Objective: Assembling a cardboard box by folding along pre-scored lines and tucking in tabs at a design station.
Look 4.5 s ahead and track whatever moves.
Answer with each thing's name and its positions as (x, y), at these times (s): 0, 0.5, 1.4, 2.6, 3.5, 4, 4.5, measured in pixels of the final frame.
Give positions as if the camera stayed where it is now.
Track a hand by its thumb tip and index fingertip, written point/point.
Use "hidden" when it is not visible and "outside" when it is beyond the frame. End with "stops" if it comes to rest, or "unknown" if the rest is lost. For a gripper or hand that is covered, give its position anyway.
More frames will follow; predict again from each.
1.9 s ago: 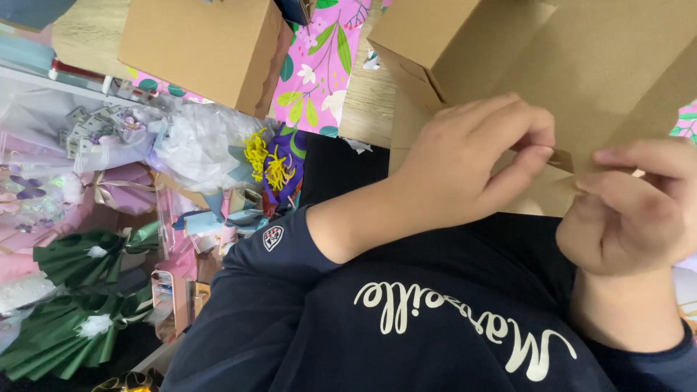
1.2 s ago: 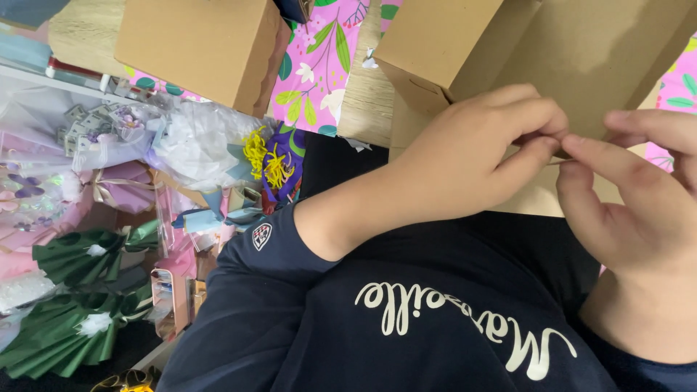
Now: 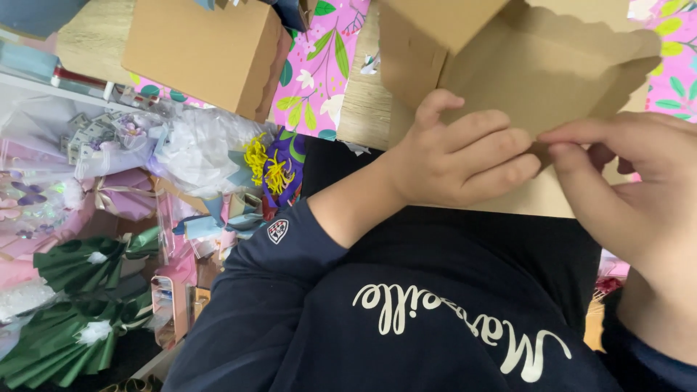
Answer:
left hand: (520, 151)/(521, 164) (513, 148)/(516, 158) (511, 153)/(507, 161) (513, 144)/(512, 155) (505, 131)/(515, 152) (506, 133)/(512, 148) (507, 129)/(520, 129)
right hand: (563, 140)/(543, 141) (543, 148)/(529, 143) (534, 153)/(525, 143) (545, 166)/(526, 148) (531, 148)/(546, 138) (526, 151)/(537, 146) (529, 153)/(531, 156)

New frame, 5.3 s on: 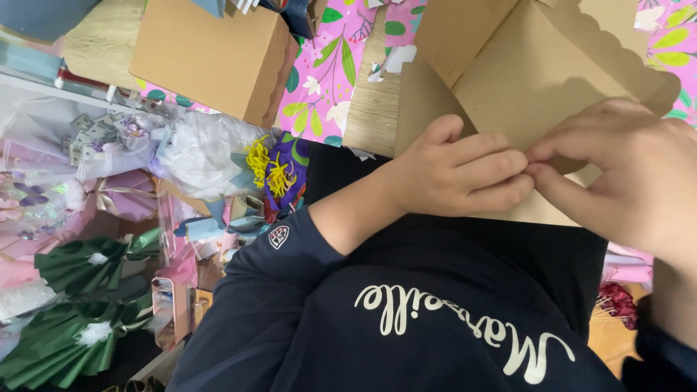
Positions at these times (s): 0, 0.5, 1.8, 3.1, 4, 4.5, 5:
brown cardboard box with scalloped lid: (536, 71) (526, 73) (529, 70) (517, 69) (519, 68) (510, 69) (464, 23)
left hand: (516, 170)/(516, 183) (508, 161)/(520, 156) (497, 175)/(506, 165) (491, 142)/(494, 163) (489, 142)/(493, 165) (487, 152)/(503, 160) (432, 77)/(419, 73)
right hand: (537, 164)/(534, 167) (529, 159)/(522, 163) (538, 153)/(530, 154) (509, 157)/(520, 189) (512, 162)/(522, 192) (548, 178)/(585, 149) (551, 152)/(607, 79)

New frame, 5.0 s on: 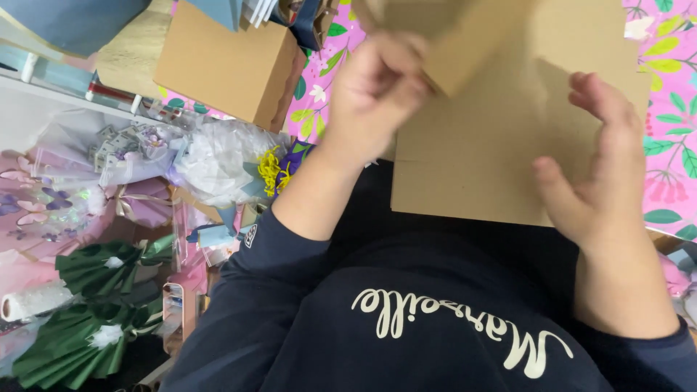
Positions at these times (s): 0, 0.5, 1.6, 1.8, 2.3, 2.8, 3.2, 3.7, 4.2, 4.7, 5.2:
brown cardboard box with scalloped lid: (452, 33) (451, 4) (543, 71) (556, 98) (530, 122) (571, 116) (571, 110) (566, 115) (550, 123) (548, 119) (564, 102)
left hand: (425, 82)/(413, 78) (446, 66)/(447, 43) (435, 84)/(461, 87) (401, 62)/(411, 31) (453, 110)/(454, 84) (492, 151)/(476, 89) (461, 118)/(460, 110) (459, 124)/(449, 137) (512, 155)/(462, 156) (488, 155)/(458, 144) (474, 119)/(489, 95)
right hand: (544, 154)/(592, 83) (454, 121)/(492, 63) (667, 66)/(657, 48) (696, 28)/(671, 43) (635, 19)/outside (504, 109)/(505, 127) (486, 125)/(484, 129) (501, 111)/(495, 115) (567, 162)/(499, 137) (512, 139)/(506, 120) (513, 110)/(502, 92)

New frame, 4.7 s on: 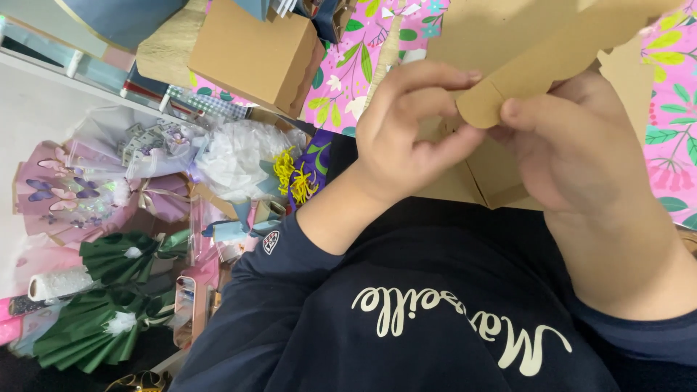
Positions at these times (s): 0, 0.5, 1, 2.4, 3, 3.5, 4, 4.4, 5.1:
brown cardboard box with scalloped lid: (539, 82) (554, 67) (534, 66) (551, 60) (556, 56) (539, 38) (512, 29) (433, 80) (390, 96)
left hand: (484, 117)/(457, 105) (473, 86)/(486, 61) (451, 63)/(465, 67) (500, 55)/(499, 48) (502, 47)/(551, 32) unknown
right hand: (508, 105)/(502, 87) (509, 78)/(499, 62) (546, 68)/(552, 78) (490, 59)/(514, 58) (522, 56)/(527, 71) (531, 55)/(527, 66) (532, 70)/(519, 78) (486, 158)/(485, 155) (490, 150)/(500, 144)

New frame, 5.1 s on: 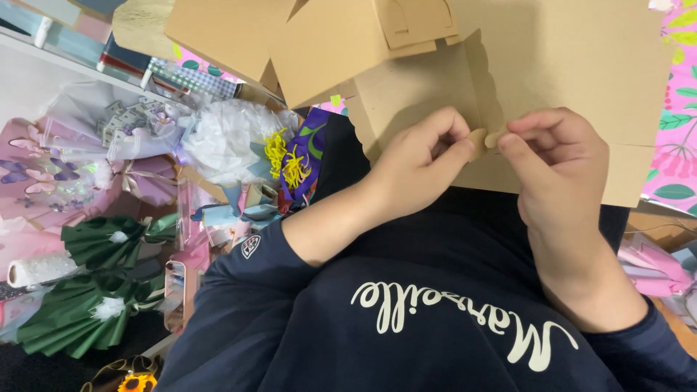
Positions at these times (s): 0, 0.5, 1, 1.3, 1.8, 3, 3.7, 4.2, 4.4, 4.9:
brown cardboard box with scalloped lid: (397, 71) (402, 69) (403, 70) (403, 69) (405, 68) (407, 63) (413, 66) (425, 61) (422, 55) (427, 55)
left hand: (471, 144)/(458, 154) (483, 146)/(471, 157) (472, 144)/(479, 152) (477, 147)/(478, 149) (481, 148)/(480, 148) (485, 143)/(482, 146) (491, 135)/(482, 147) (499, 131)/(491, 135) stops
right hand: (502, 132)/(514, 126) (499, 136)/(511, 136) (500, 138)/(512, 135) (506, 137)/(510, 135) (506, 138)/(512, 126) (489, 150)/(511, 149) (510, 137)/(513, 147) (526, 127)/(518, 124) (522, 137)/(507, 138) (515, 134)/(507, 136)

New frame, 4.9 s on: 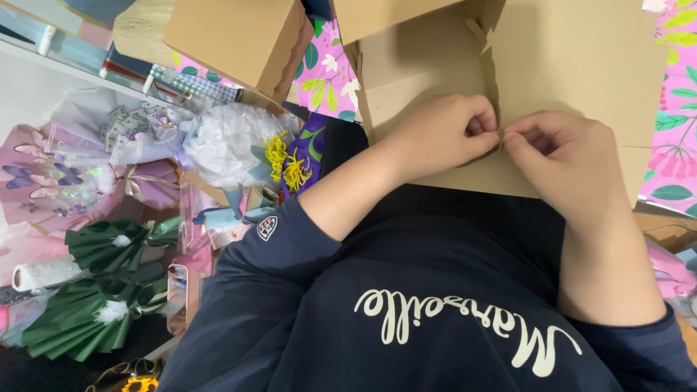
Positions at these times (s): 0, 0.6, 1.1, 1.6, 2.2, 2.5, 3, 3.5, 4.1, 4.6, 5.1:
brown cardboard box with scalloped lid: (423, 60) (424, 60) (436, 58) (449, 55) (526, 108) (501, 110) (524, 89) (486, 84) (478, 97) (476, 100) (390, 82)
left hand: (493, 137)/(487, 139) (492, 137)/(478, 135) (481, 151)/(479, 154) (466, 168)/(482, 135) (418, 160)/(404, 92) (433, 148)/(417, 84) (445, 136)/(399, 104) (421, 109)/(391, 110) (415, 66)/(415, 57) (407, 64)/(421, 42) (312, 97)/(303, 22)
right hand: (511, 138)/(504, 139) (513, 146)/(500, 140) (498, 150)/(495, 143) (497, 149)/(502, 138) (680, 91)/(646, 100) (636, 106)/(616, 63) (559, 132)/(624, 81) (545, 94)/(564, 81) (535, 91)/(548, 34) (536, 76)/(530, 34) (470, 82)/(499, 9)

